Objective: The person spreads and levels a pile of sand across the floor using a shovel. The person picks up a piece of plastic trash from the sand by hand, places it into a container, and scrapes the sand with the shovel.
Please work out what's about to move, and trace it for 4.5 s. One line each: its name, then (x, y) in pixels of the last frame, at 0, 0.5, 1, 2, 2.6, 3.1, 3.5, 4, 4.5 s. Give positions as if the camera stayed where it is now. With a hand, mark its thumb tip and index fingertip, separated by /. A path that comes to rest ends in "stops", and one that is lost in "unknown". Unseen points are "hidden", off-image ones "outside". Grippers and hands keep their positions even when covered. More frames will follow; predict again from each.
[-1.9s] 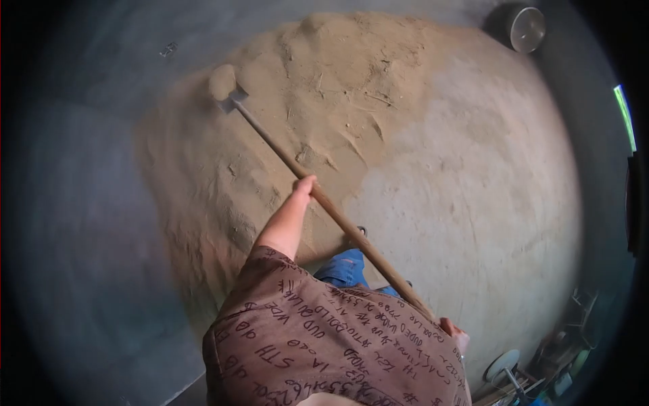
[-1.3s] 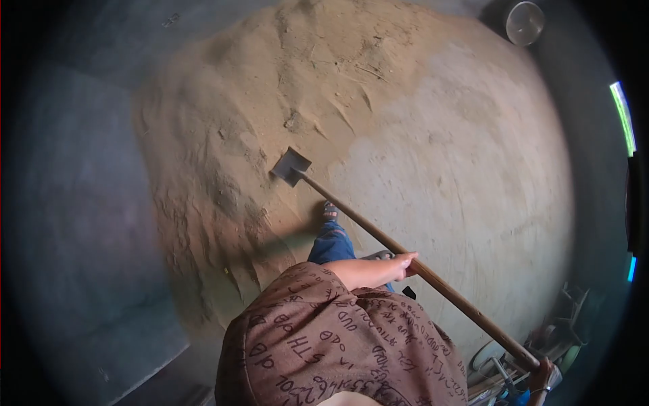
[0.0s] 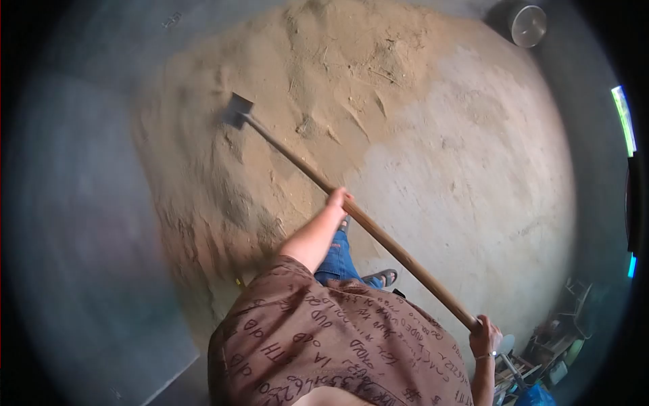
shovel with long wooden handle: (329, 189) (415, 276) (345, 223) (415, 298) (354, 249) (299, 177) (347, 239) (424, 362) outside
left hand: (345, 189)/(348, 194) (439, 289)/(439, 294) (365, 233)/(364, 236) (445, 319)/(443, 326) (373, 261)/(371, 262) (296, 161)/(297, 164) (365, 241)/(367, 244) (416, 321)/(416, 327) unknown
right hand: (479, 330)/(482, 322) (527, 393)/(529, 394) (471, 358)/(472, 358) outside (456, 390)/(457, 391) (410, 316)/(411, 315) (457, 381)/(458, 380) outside outside

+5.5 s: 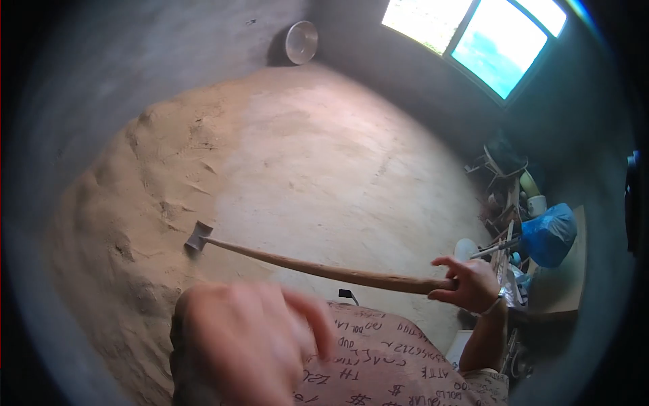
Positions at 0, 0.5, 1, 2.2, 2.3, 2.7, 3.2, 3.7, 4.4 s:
shovel with long wooden handle: (330, 272) (298, 273) (302, 285) (156, 250) (149, 236) (150, 239) (249, 276) (191, 270) (140, 211)
left hand: (286, 365)/(289, 368) (281, 261)/(288, 265) (329, 278)/(333, 280) (177, 256)/(178, 257) (154, 238)/(156, 240) (171, 243)/(172, 247) (286, 275)/(288, 279) (220, 282)/(221, 282) (149, 218)/(149, 221)
right hand: (437, 298)/(442, 268) (452, 319)/(451, 301) (497, 298)/(497, 290) (292, 287)/(296, 286) (247, 268)/(251, 265) (281, 271)/(279, 263) (467, 272)/(469, 269) (344, 306)/(344, 306) (221, 227)/(221, 218)

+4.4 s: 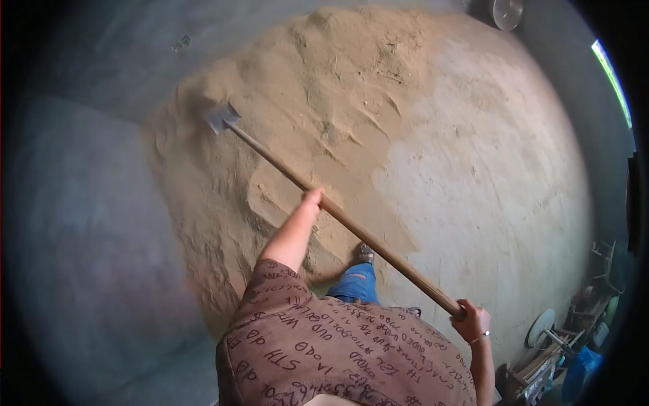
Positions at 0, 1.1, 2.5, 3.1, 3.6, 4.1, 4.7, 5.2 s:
shovel with long wooden handle: (327, 203) (444, 329) (393, 295) (410, 318) (350, 265) (362, 275) (440, 339) (380, 293)
left hand: (324, 192)/(320, 192) (467, 331)/(467, 334) (410, 291)/(410, 293) (424, 319)/(423, 321) (344, 245)/(341, 245) (379, 273)/(380, 275) (458, 348)/(456, 351) (392, 299)/(389, 300)
right hand: (457, 318)/(461, 306) (555, 402)/(556, 403) (506, 394)/(508, 392) outside (450, 373)/(452, 369) (476, 391)/(479, 387) outside outside/(463, 405)

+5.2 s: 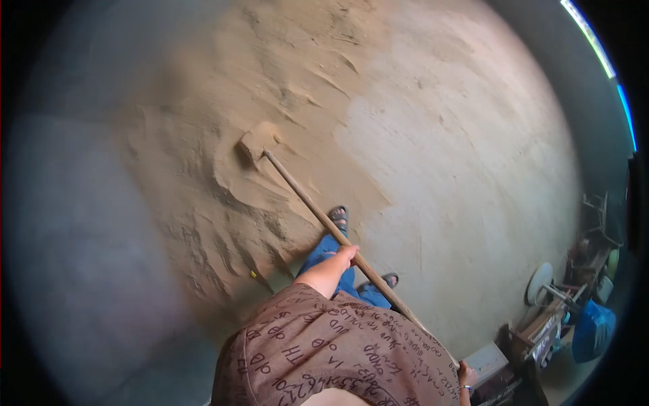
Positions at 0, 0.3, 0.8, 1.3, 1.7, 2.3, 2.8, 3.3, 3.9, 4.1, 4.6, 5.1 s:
shovel with long wooden handle: (340, 238) (282, 170) (349, 236) (385, 270) (335, 230) (280, 190) (405, 288) (363, 273) (257, 187) (297, 209) (428, 295) (374, 288)
left hand: (358, 247)/(355, 249) (271, 150)/(265, 157) (374, 243)/(373, 244) (406, 276)/(403, 277) (356, 242)/(355, 244) (303, 191)/(302, 194) (444, 300)/(444, 304) (388, 276)/(388, 280) (251, 165)/(252, 170) (318, 204)/(320, 208) (459, 298)/(457, 302) (394, 289)/(394, 291)
right hand: (456, 370)/(459, 367) (402, 295)/(406, 287) (484, 368)/(485, 365) (489, 397)/(492, 396) (454, 368)/(456, 369) (438, 337)/(439, 334) (559, 383)/(561, 384) (511, 370)/(511, 372) (414, 298)/(417, 297) (472, 334)/(473, 330) (558, 388)/(560, 388) (496, 389)/(499, 387)

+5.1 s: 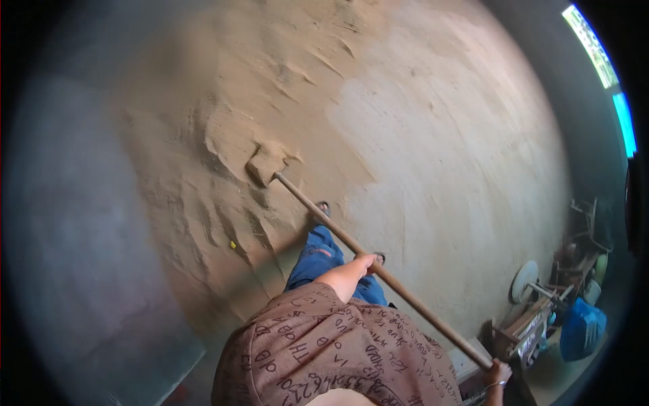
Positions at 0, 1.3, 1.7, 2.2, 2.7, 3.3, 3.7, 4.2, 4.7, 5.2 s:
shovel with long wooden handle: (355, 247) (390, 297) (320, 277) (221, 208) (341, 297) (353, 314) (271, 252) (268, 262) (377, 340) (319, 279)
left hand: (376, 254)/(376, 256) (418, 300)/(418, 304) (338, 276)/(338, 279) (219, 178)/(219, 180) (362, 297)/(362, 297) (368, 312)/(367, 314) (288, 247)/(288, 249) (287, 250)/(288, 254) (398, 353)/(396, 356) (336, 276)/(335, 277)
right hand: (491, 369)/(493, 366) (531, 397)/(532, 396) (452, 390)/(453, 390) (332, 326)/(332, 322) outside outside (391, 386)/(391, 385) (393, 395)/(394, 392) outside outside

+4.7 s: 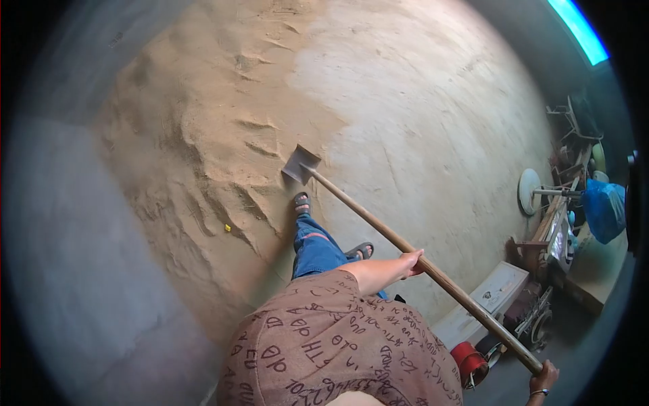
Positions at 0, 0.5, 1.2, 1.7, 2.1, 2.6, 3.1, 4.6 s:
shovel with long wooden handle: (391, 236) (304, 179) (199, 108) (348, 138) (350, 124) (259, 98) (215, 84) (163, 81)
left hand: (422, 250)/(422, 256) (326, 188)/(326, 190) (204, 107)/(203, 110) (387, 154)/(389, 161) (375, 134)/(377, 139) (280, 111)/(282, 114) (236, 89)/(235, 92) (168, 89)/(166, 97)
right hand: (540, 372)/(542, 369) (475, 296)/(475, 296) (338, 155)/(337, 148) (559, 241)/(566, 235) (548, 188)/(553, 184) (425, 126)/(427, 124) (380, 83)/(378, 75) (222, 70)/(228, 68)

